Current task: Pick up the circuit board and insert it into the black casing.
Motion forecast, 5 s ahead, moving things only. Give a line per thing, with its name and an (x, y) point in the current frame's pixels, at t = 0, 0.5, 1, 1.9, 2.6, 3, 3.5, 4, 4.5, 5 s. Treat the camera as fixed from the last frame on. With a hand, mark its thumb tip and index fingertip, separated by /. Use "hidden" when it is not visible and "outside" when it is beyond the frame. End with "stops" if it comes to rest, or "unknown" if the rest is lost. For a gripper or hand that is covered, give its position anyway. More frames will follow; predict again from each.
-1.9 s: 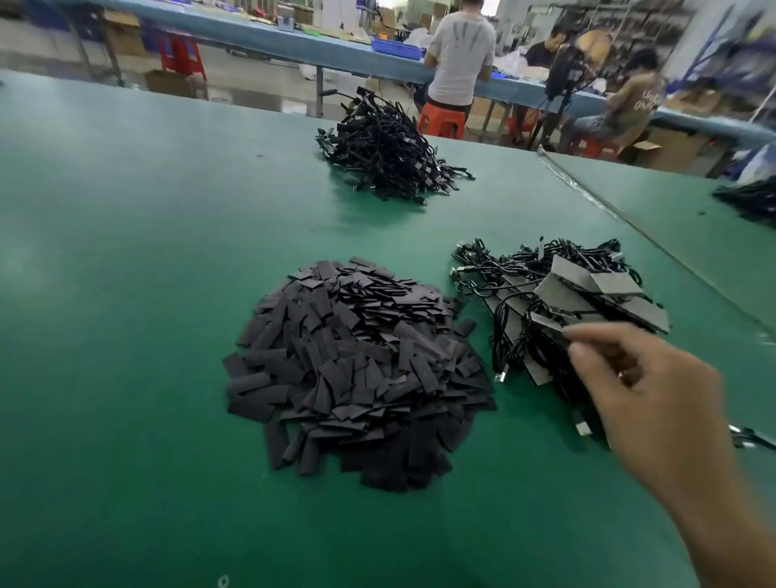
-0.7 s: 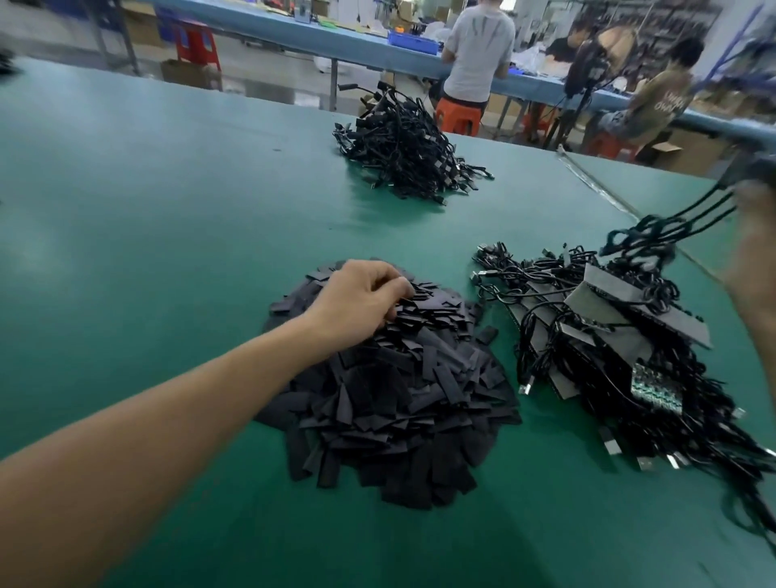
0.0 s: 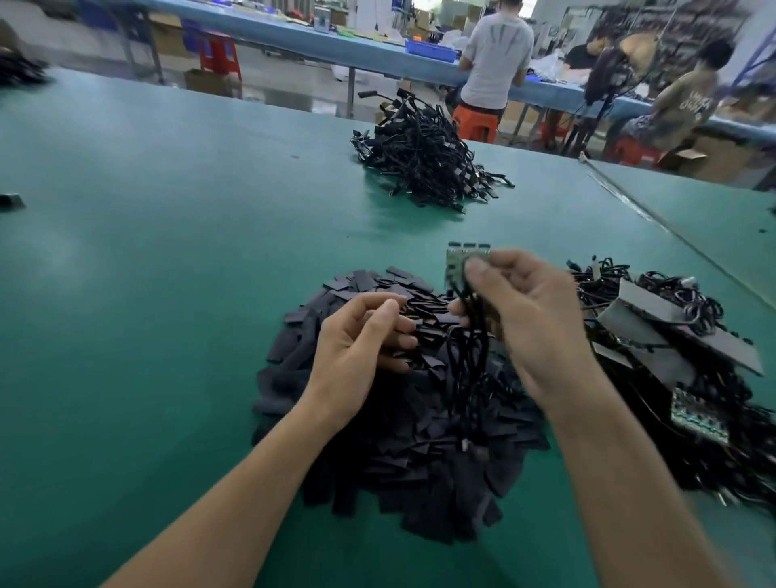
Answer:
small circuit board with black USB cable: hidden (406, 320) (406, 318) (360, 313) (357, 224) (374, 255) (333, 206) (395, 315) (398, 311) (401, 330)
small circuit board with black USB cable: hidden (415, 320) (418, 317) (550, 281) (563, 304) stops
small circuit board with black USB cable: hidden (423, 317) (429, 316) (560, 279) (573, 302) stops
flat black sleeve casing: hidden hidden hidden hidden hidden (457, 353) (470, 310) (453, 331) (463, 325) (422, 333)

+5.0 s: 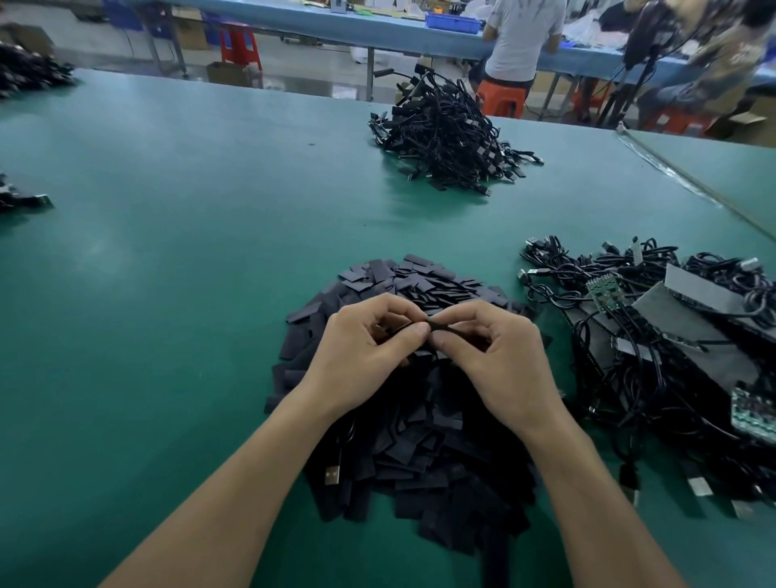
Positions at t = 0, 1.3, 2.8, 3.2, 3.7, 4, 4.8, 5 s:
small circuit board with black USB cable: (418, 324) (429, 325) (429, 337) (421, 339) (419, 339) (420, 341) stops
flat black sleeve casing: (441, 327) (462, 330) (458, 341) (447, 344) (447, 341) (447, 342) (444, 345) (440, 347)
left hand: (423, 327)/(427, 323) (412, 331)/(419, 320) (414, 338)/(423, 328) (419, 346)/(422, 331) (413, 335)/(417, 326) (412, 339)/(417, 327) (413, 345)/(418, 334) (413, 346)/(416, 336)
right hand: (430, 337)/(430, 322) (452, 340)/(453, 320) (447, 354)/(448, 326) (433, 353)/(432, 327) (433, 352)/(437, 311) (435, 350)/(437, 325) (430, 348)/(431, 330) (425, 353)/(427, 329)

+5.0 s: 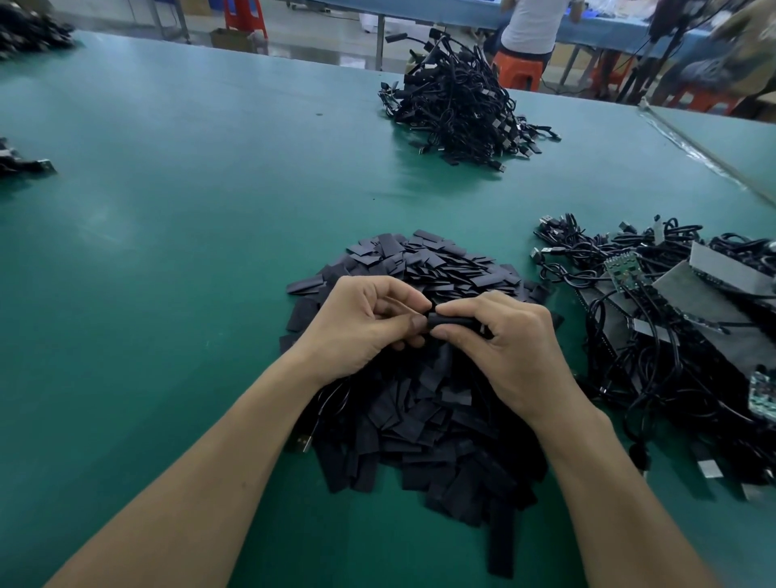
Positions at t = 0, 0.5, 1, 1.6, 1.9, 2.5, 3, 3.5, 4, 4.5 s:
small circuit board with black USB cable: (427, 319) (421, 312) (424, 302) (303, 264) (294, 281) (289, 251) stops
small circuit board with black USB cable: (618, 273) (618, 273) (618, 273) (618, 273) (596, 282) (524, 243) (479, 270) (474, 288) (298, 122) (433, 236)
small circuit board with black USB cable: (630, 270) (630, 270) (630, 270) (630, 270) (606, 285) (540, 233) (489, 270) (485, 291) (591, 271) (488, 337)
flat black sleeve casing: (452, 321) (444, 307) (446, 298) (315, 181) (307, 215) (294, 204) stops
left hand: (423, 321)/(427, 311) (420, 313)/(416, 303) (423, 308)/(420, 295) (305, 200)/(301, 239) (312, 219)/(305, 220) (463, 229)/(458, 227) (493, 280)/(482, 280) (479, 287)/(478, 292) (307, 134)/(318, 146) (419, 233)/(434, 212)
right hand: (435, 328)/(438, 305) (456, 303)/(463, 288) (459, 297)/(466, 291) (581, 302)/(603, 256) (590, 286)/(589, 257) (524, 234)/(538, 215) (493, 269)/(483, 280) (484, 269)/(460, 280) (590, 258)/(581, 243) (480, 343)/(467, 326)

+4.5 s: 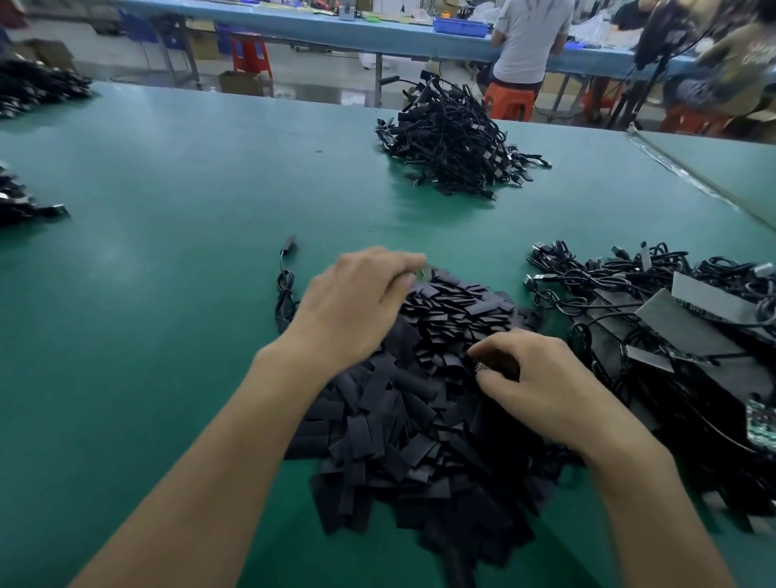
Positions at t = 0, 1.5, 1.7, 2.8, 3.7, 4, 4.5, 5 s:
small circuit board with black USB cable: (422, 272) (414, 315) (413, 304) (419, 319) (402, 304) (395, 305) (404, 305) (411, 311)
small circuit board with black USB cable: (481, 367) (501, 331) (507, 329) (433, 391) stops
flat black sleeve casing: hidden (493, 321) (480, 310) (444, 334) (464, 330) (474, 346) (467, 356) (476, 340)
left hand: (409, 269)/(424, 248) (405, 315)/(410, 304) (399, 306)/(408, 296) (424, 328)/(425, 313) (399, 310)/(405, 305) (397, 312)/(395, 296) (395, 311)/(401, 301) (401, 315)/(409, 306)
right hand: (473, 374)/(460, 356) (485, 324)/(485, 312) (468, 317)/(468, 300) (426, 342)/(434, 322) (449, 334)/(456, 318) (444, 343)/(448, 331) (433, 349)/(447, 343) (461, 331)/(459, 334)

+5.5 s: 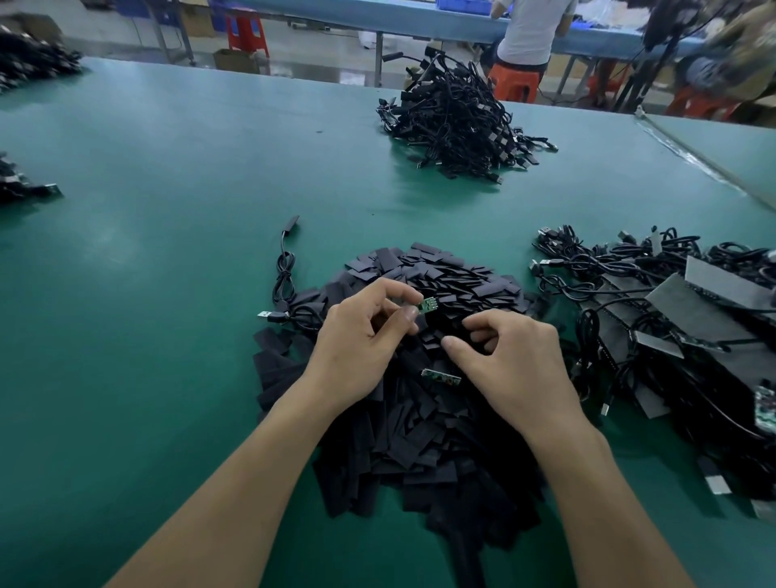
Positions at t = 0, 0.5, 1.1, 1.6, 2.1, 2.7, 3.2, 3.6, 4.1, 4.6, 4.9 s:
small circuit board with black USB cable: (426, 306) (426, 304) (429, 303) (430, 315) (432, 326) (425, 320) (426, 318) (429, 322) (432, 322) (427, 327) (426, 327)
flat black sleeve casing: (458, 331) (448, 317) (448, 317) (460, 324) (462, 334) (455, 329) (458, 326) (461, 327) (473, 322) (458, 331) (457, 335)
left hand: (411, 307)/(421, 302) (427, 314)/(426, 300) (416, 310)/(423, 299) (409, 306)/(425, 302) (414, 315)/(428, 311) (411, 306)/(416, 293) (405, 306)/(419, 307) (410, 312)/(424, 315) (415, 309)/(417, 317) (416, 319)/(434, 316) (415, 323)/(430, 306)
right hand: (443, 333)/(458, 316) (462, 316)/(446, 302) (439, 329)/(448, 299) (447, 333)/(452, 309) (448, 343)/(450, 319) (438, 339)/(444, 309) (444, 330)/(446, 307) (442, 330)/(448, 302) (451, 331)/(459, 309) (438, 334)/(443, 311) (438, 344)/(442, 314)

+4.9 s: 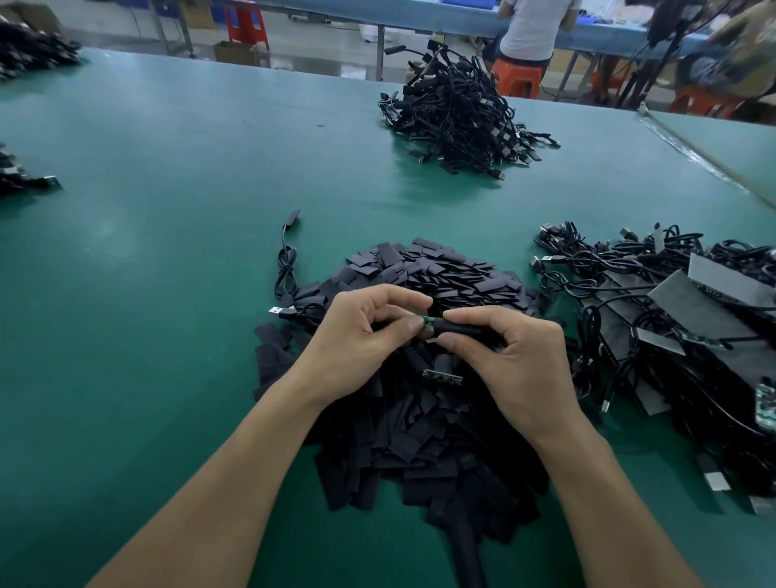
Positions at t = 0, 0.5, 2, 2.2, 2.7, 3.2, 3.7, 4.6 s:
small circuit board with black USB cable: (428, 323) (426, 326) (426, 317) (431, 307) (291, 214) (273, 279) stops
small circuit board with black USB cable: (443, 377) (443, 377) (443, 377) (443, 377) (428, 377) (519, 271) (477, 240) (427, 292)
flat black sleeve casing: (460, 330) (456, 332) (445, 313) (458, 299) (302, 183) (284, 219) stops
left hand: (416, 319)/(432, 302) (414, 326)/(435, 313) (419, 320)/(428, 303) (427, 312)/(427, 302) (284, 204)/(290, 223) (433, 236)/(436, 242) (472, 252)/(491, 260) (416, 292)/(426, 295)
right hand: (439, 339)/(444, 309) (436, 339)/(438, 311) (454, 312)/(464, 299) (475, 298)/(477, 287) (426, 384)/(431, 376) (517, 276)/(518, 277) (550, 275)/(536, 248) (487, 317)/(484, 303)

